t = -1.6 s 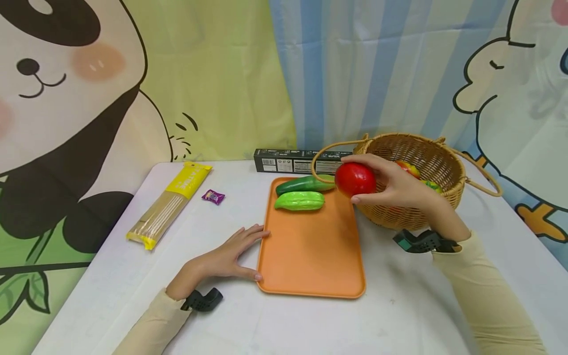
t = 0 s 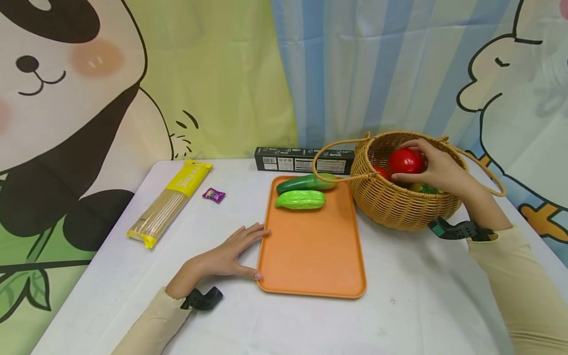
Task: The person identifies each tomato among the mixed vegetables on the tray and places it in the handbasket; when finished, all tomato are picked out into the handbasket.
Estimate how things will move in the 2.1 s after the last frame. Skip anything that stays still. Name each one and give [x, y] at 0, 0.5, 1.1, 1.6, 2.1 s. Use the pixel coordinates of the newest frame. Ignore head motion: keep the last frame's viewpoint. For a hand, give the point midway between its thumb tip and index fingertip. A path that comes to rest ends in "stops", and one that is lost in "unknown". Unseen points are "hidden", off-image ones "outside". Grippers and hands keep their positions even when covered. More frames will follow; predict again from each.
left hand: [263, 255] [263, 255] [263, 246] [258, 190] [275, 144]
right hand: [397, 162] [398, 168] [398, 163] [374, 161] [367, 139]

